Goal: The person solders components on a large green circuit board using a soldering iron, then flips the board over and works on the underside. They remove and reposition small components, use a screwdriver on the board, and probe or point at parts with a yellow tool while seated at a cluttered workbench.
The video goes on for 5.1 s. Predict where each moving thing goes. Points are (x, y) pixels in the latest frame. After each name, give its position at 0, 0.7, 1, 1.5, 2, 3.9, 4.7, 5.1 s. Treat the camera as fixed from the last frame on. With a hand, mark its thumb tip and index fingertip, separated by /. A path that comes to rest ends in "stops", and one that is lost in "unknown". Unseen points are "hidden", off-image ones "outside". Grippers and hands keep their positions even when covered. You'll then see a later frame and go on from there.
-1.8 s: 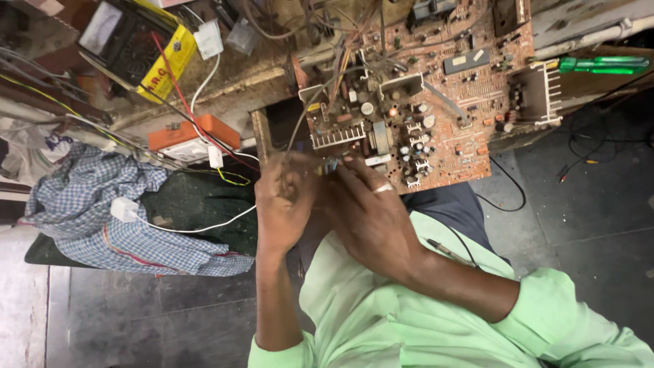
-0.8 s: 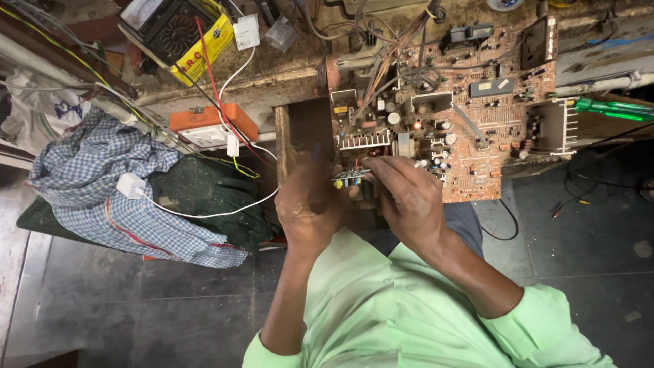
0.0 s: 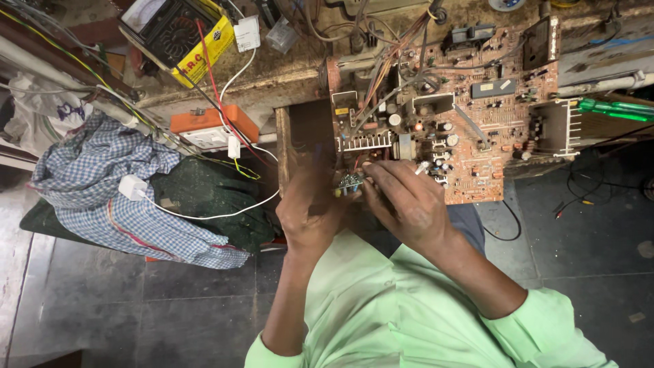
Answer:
small wired circuit module with yellow parts: (348, 185) (347, 181) (350, 169) (357, 167) (346, 167) (338, 163) stops
left hand: (350, 193)/(329, 171) (353, 189)/(334, 174) (347, 182)/(333, 166) (342, 179)/(347, 165) (337, 176)/(331, 160) (305, 176)/(295, 166) (398, 231)/(405, 230) (404, 220)/(403, 239)
right hand: (367, 183)/(370, 166) (368, 179)/(367, 160) (402, 160)/(400, 143) (407, 156)/(406, 143) (416, 154)/(414, 140) (270, 77)/(271, 76) (412, 229)/(414, 224) (434, 224)/(432, 210)

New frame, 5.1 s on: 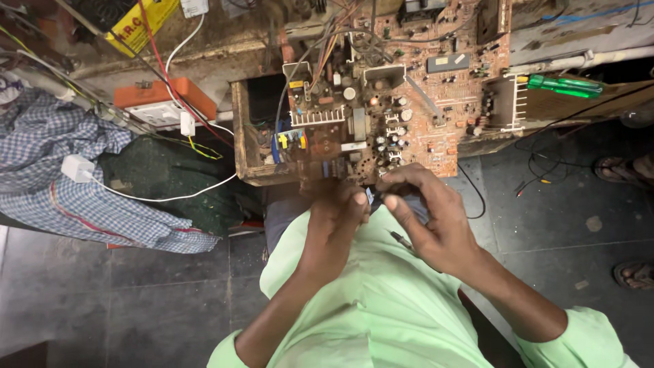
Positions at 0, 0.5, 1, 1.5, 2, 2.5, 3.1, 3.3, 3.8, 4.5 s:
left hand: (361, 197)/(361, 216) (363, 198)/(363, 214) (361, 198)/(361, 213) (362, 196)/(359, 216) (364, 198)/(363, 217) (361, 197)/(360, 217) (356, 191)/(358, 217) (357, 192)/(363, 213) (363, 198)/(374, 214) (363, 201)/(369, 197)
right hand: (389, 200)/(387, 186) (381, 197)/(379, 188) (375, 205)/(376, 196) (381, 203)/(381, 192) (380, 200)/(381, 199) (379, 204)/(379, 194) (371, 209)/(373, 200) (375, 204)/(374, 197) (379, 200)/(380, 192) (382, 199)/(382, 190)

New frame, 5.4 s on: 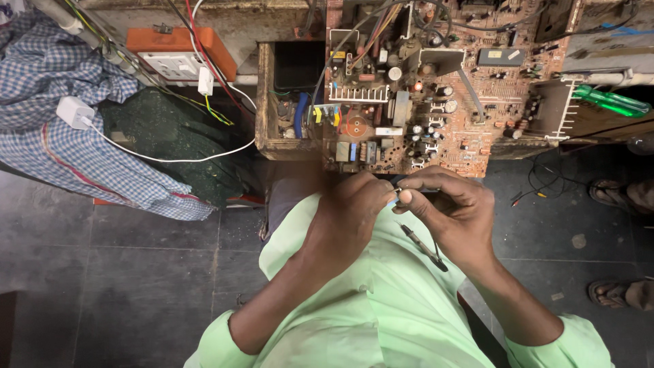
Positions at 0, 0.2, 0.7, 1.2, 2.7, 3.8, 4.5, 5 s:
small blue insulating pad: (393, 201) (397, 196) hidden hidden (375, 195) (362, 199) stops
left hand: (385, 199)/(388, 195) (382, 202)/(387, 197) (396, 211)/(400, 198) (375, 207)/(388, 198) (367, 188)/(371, 194) (355, 190)/(359, 197) (355, 192)/(360, 198) (357, 193)/(360, 191)
right hand: (403, 196)/(401, 184) (402, 198)/(401, 187) (415, 194)/(417, 199) (402, 204)/(400, 200) unknown

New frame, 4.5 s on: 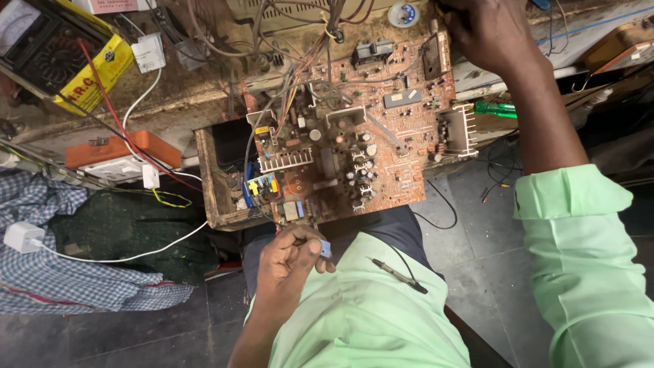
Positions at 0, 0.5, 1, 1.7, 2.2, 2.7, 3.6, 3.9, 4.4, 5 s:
small wired circuit module with yellow parts: (263, 185) (263, 185) (263, 185) (263, 185) (263, 185) (263, 185) (263, 185) (263, 185) (250, 195) (272, 204)
small blue insulating pad: (325, 248) (327, 245) (326, 231) (333, 241) (332, 239) (330, 242) (330, 250) (318, 190) hidden hidden
left hand: (314, 243)/(322, 247) (318, 243)/(321, 240) (316, 228)/(321, 230) (326, 235)/(331, 242) (322, 233)/(332, 237) (317, 236)/(330, 238) (320, 233)/(333, 243) (275, 204)/(234, 195) (264, 187)/(240, 178) (310, 205)/(254, 161)
right hand: (459, 21)/(457, 12) (459, 21)/(465, 11) (442, 155)/(447, 142) (349, 252)/(333, 242) (355, 256)/(331, 240) (351, 259)/(328, 239) (339, 251)/(333, 243) (326, 195)/(323, 188) (313, 177)/(309, 172) (315, 171)/(320, 166)

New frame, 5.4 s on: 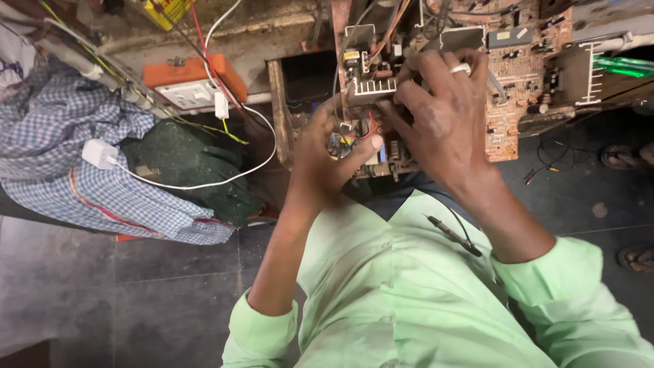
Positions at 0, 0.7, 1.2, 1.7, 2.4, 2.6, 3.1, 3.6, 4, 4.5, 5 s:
large brown circuit board: (465, 61) (532, 84) (529, 88) (523, 84) (513, 95) (511, 96) (493, 98) (476, 113) (479, 118) (490, 108) (485, 110)
small wired circuit module with yellow parts: (345, 138) (354, 142) (356, 146) (364, 144) (371, 145) (373, 144) (381, 143) (388, 142) (381, 145) (372, 151) (365, 150)
small blue insulating pad: hidden (401, 90) (402, 99) (429, 72) (416, 83) (419, 81) (407, 93) (412, 91) (409, 88) (404, 93) (397, 93)
left hand: (378, 145)/(352, 95) (356, 104)/(368, 100) (361, 111)/(377, 110) (384, 144)/(380, 114) (381, 110)/(393, 98) (379, 103)/(392, 96) (386, 100)/(395, 92) (391, 100)/(402, 92) (393, 97)/(401, 89) (392, 101)/(404, 93) (385, 100)/(397, 93)
right hand: (387, 107)/(404, 106) (420, 92)/(389, 85) (420, 97)/(386, 100) (447, 76)/(426, 57) (432, 82)/(425, 62) (437, 81)/(429, 61) (426, 90)/(423, 74) (423, 90)/(435, 74) (420, 88)/(434, 79) (431, 69)/(447, 55) (417, 91)/(454, 61)

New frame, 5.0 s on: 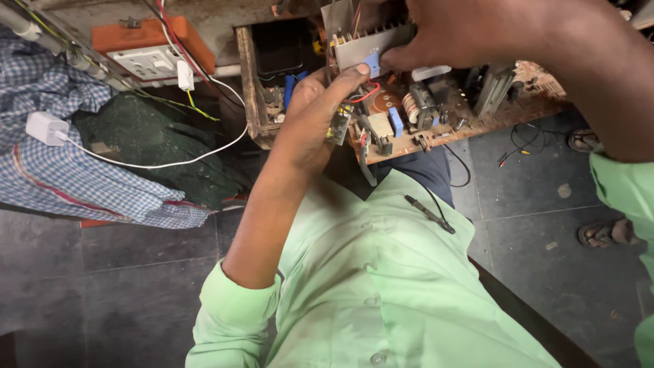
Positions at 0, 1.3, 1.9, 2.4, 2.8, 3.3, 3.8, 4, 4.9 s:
left hand: (359, 72)/(372, 64) (358, 70)/(370, 62) (358, 69)/(370, 60) (355, 71)/(367, 66) (345, 73)/(356, 73) stops
right hand: (393, 64)/(430, 33) (383, 70)/(370, 19) (382, 70)/(371, 22) (383, 68)/(372, 28) stops

